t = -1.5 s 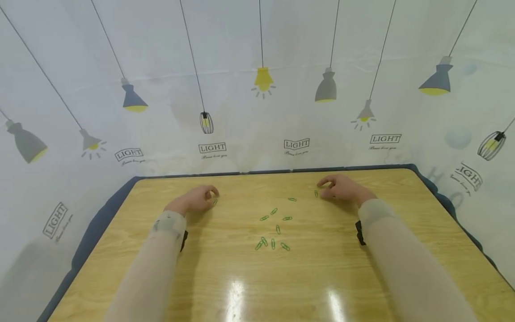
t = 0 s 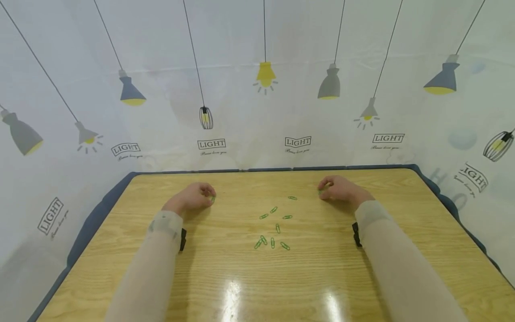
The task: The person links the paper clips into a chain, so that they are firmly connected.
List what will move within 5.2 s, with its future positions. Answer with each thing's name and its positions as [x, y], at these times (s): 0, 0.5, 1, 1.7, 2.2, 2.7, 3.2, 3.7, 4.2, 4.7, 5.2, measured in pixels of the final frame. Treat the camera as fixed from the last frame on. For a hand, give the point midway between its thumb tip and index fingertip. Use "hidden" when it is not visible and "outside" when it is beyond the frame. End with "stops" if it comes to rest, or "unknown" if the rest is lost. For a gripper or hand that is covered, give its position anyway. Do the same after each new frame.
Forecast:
green paper clip: [212, 199] hidden hidden [245, 172] [262, 168] [266, 168] [266, 169] [266, 173] [270, 175] [270, 177] [267, 179]
green paper clip: [320, 192] hidden hidden [311, 168] [286, 163] [270, 167] [270, 169] [271, 172] [272, 173] stops
left hand: [217, 198] [223, 193] [231, 182] [247, 172] [262, 165] [265, 168] [265, 168] [263, 169] [268, 171] [273, 177] [269, 176]
right hand: [317, 191] [321, 196] [319, 182] [308, 168] [286, 165] [272, 168] [272, 170] [274, 174] [274, 173] [276, 174] [287, 179]

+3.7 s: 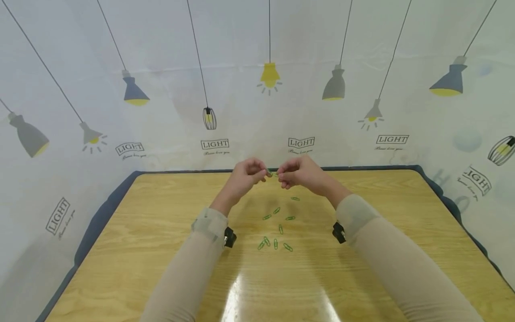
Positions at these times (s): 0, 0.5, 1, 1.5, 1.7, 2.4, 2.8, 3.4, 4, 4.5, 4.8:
green paper clip: [295, 199] [295, 199] [295, 199] [295, 199] [295, 199] [296, 200] [299, 193] [285, 175] [277, 173] stops
left hand: [267, 170] [272, 172] [276, 178] [273, 177] [271, 178] [273, 180] [274, 179] stops
right hand: [277, 175] [277, 174] [279, 176] [290, 180] [294, 190] [296, 198] [298, 191] [284, 176] [280, 172] stops

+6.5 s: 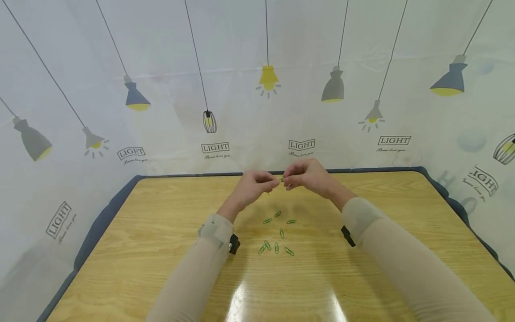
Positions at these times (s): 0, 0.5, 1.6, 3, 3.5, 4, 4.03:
green paper clip: [291, 221] [291, 221] [290, 223] [279, 183] stops
right hand: [284, 178] [284, 181] [292, 219] [280, 183] stops

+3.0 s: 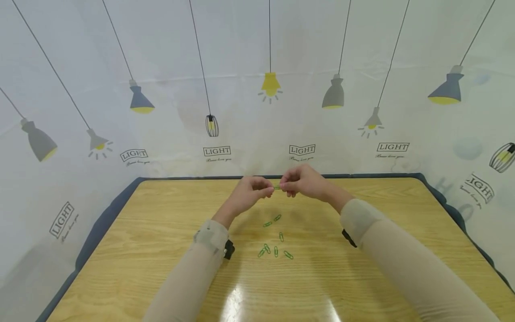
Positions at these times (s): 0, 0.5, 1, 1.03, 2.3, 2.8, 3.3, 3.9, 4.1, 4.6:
green paper clip: hidden hidden [268, 202] [268, 202] [260, 200] [259, 203] [257, 205] [256, 210] stops
green paper clip: [279, 187] [282, 188] [281, 187] [281, 187] [273, 187] [270, 189] [269, 191] [267, 195] stops
left hand: [274, 187] [274, 188] [274, 190] [274, 190] [269, 186] [266, 187] [265, 190] [264, 194] stops
right hand: [281, 186] [285, 187] [283, 186] [282, 186] [278, 187] [280, 191] [275, 211] [278, 216] [278, 215] [279, 211]

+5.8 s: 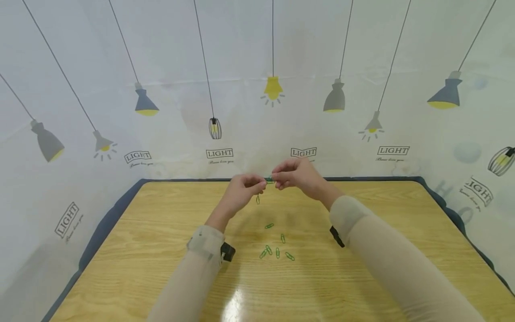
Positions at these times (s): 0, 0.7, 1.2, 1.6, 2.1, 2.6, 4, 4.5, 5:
right hand: [273, 174] [276, 177] [279, 179] [278, 180] [275, 182] [277, 184] [286, 242] [287, 249] [287, 250]

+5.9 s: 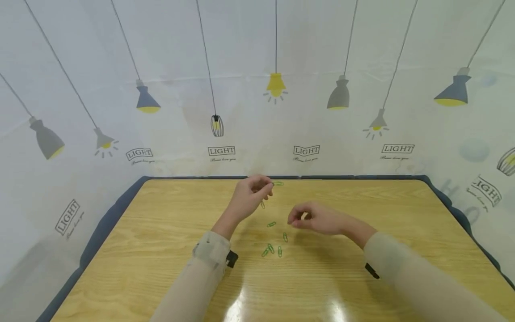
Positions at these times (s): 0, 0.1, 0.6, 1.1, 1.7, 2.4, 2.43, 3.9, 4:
green paper clip: [291, 224] [291, 203] [284, 174] [283, 179] [281, 181] [283, 180] stops
right hand: [290, 220] [290, 202] [285, 173] [284, 176] [283, 177] [285, 177] [285, 176] [289, 181] [289, 181]

